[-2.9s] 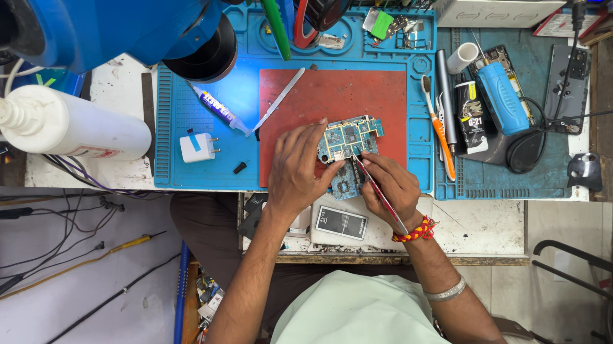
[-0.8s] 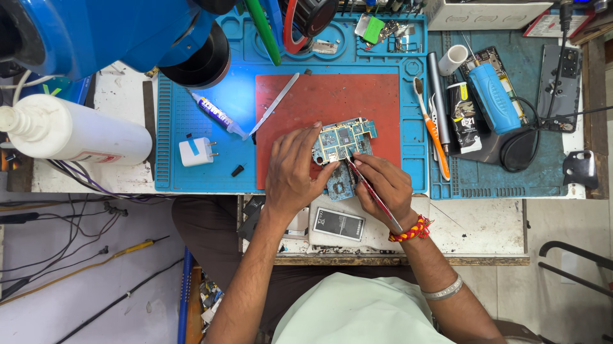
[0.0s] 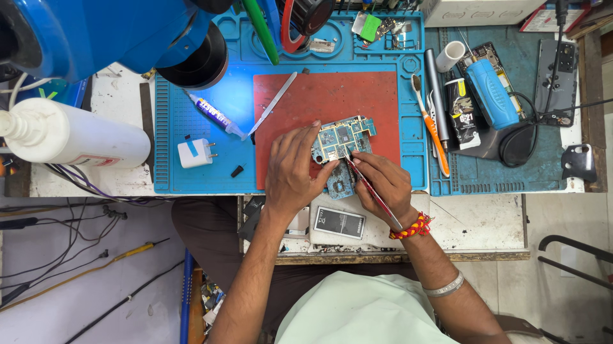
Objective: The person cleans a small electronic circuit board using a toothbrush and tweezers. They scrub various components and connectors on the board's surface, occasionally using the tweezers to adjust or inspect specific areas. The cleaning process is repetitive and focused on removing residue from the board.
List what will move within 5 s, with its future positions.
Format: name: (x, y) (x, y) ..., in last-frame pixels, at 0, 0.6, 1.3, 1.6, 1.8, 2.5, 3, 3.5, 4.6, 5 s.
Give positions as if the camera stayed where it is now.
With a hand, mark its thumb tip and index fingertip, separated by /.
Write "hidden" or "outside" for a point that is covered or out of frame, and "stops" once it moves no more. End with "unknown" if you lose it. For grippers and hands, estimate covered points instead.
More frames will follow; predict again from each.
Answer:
red metal tweezers: (374, 194) (387, 161) (401, 124) stops
orange and white toothbrush: (431, 125) (431, 125) (431, 125) (431, 125) (433, 125) (425, 134) (374, 176) (364, 186) (362, 182) (358, 174)
right hand: (359, 176)/(356, 162) (421, 151)/(427, 137) (439, 142)/(450, 128) (432, 144)/(448, 127) (432, 141)/(443, 125) (432, 147)/(428, 134) (383, 199)/(368, 165) (376, 217)/(361, 173) (370, 203)/(355, 167) (366, 193)/(352, 159)

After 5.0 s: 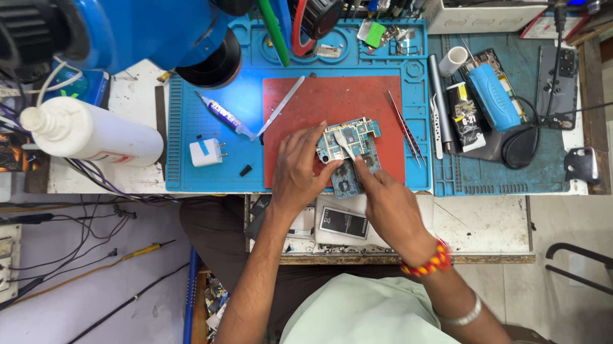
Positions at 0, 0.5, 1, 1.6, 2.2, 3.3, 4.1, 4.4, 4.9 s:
orange and white toothbrush: (365, 173) (369, 175) (366, 173) (398, 158) (411, 165) (395, 132) (393, 131) (391, 131) (396, 133)
right hand: (373, 191)/(359, 158) (376, 194)/(362, 160) (379, 192)/(362, 157) (397, 169)/(398, 139) (404, 162)/(405, 156) (391, 137)/(393, 130) (390, 139)/(393, 131) (387, 139)/(391, 131) (390, 138)/(396, 131)

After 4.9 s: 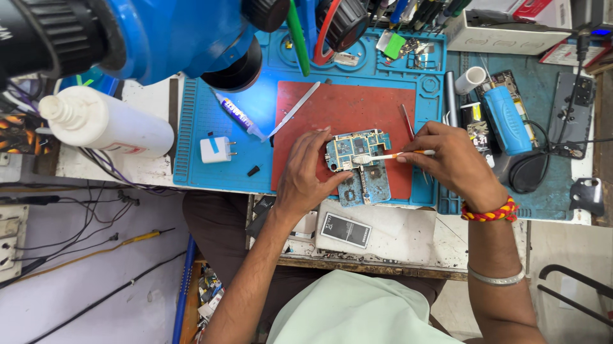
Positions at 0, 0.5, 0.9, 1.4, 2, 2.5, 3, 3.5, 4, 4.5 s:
orange and white toothbrush: (406, 155) (403, 156) (404, 155) (401, 159) (401, 161) (400, 167) (388, 169) (386, 159) (394, 157) (403, 160)
left hand: (348, 175)/(326, 129) (331, 159)/(320, 129) (328, 159)/(320, 130) (329, 159)/(322, 131) (330, 158)/(324, 132) (345, 177)/(340, 148) (346, 173)/(342, 162) (341, 168)/(334, 159) (344, 177)/(334, 152) (346, 173)/(332, 142)
right hand: (400, 159)/(407, 153) (397, 161)/(403, 153) (398, 161)/(402, 153) (395, 164)/(399, 158) (394, 165)/(400, 159) (395, 170)/(400, 165) (401, 178)/(396, 165) (402, 159)/(411, 146) (381, 166)/(364, 157) (396, 167)/(374, 156)

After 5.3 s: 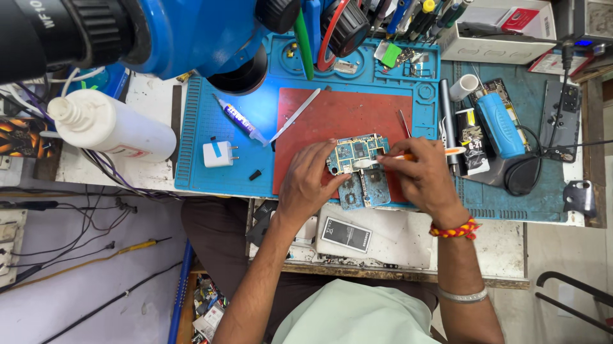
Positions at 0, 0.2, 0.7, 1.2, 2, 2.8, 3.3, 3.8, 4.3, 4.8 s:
red metal tweezers: (409, 136) (409, 136) (409, 136) (409, 136) (409, 136) (409, 136) (409, 136) (409, 136) (409, 136) (424, 129)
orange and white toothbrush: (410, 157) (409, 157) (407, 158) (413, 156) (415, 154) (411, 157) (415, 154) (425, 155) (434, 142) (429, 143)
left hand: (348, 179)/(333, 141) (348, 177)/(334, 142) (348, 177)/(332, 142) (349, 177)/(329, 138) (348, 176)/(325, 134) (325, 155)/(318, 131) (327, 157)/(321, 134) (326, 155)/(323, 139) (323, 154)/(321, 134) (324, 155)/(321, 133)
right hand: (399, 169)/(378, 162) (396, 172)/(378, 161) (390, 169)/(378, 162) (396, 167)/(383, 159) (398, 167)/(384, 159) (397, 170)/(383, 163) (395, 167)/(384, 158) (405, 164)/(397, 155) (428, 142)/(436, 128) (424, 149)/(430, 143)

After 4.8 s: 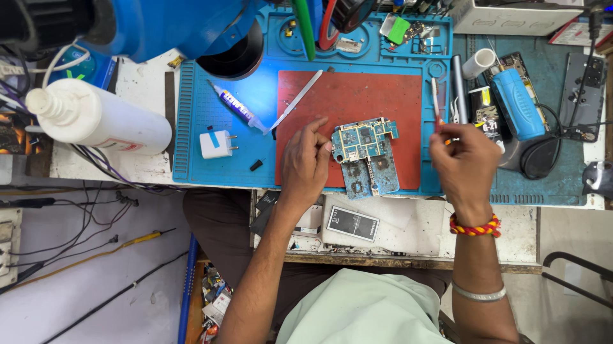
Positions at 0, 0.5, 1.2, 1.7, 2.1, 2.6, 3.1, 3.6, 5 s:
red metal tweezers: (438, 117) (406, 142) (379, 162) (380, 160) (381, 157) stops
right hand: (434, 137)/(441, 131) (380, 146)/(393, 134) (352, 158)/(357, 156) (353, 158)/(359, 155) stops

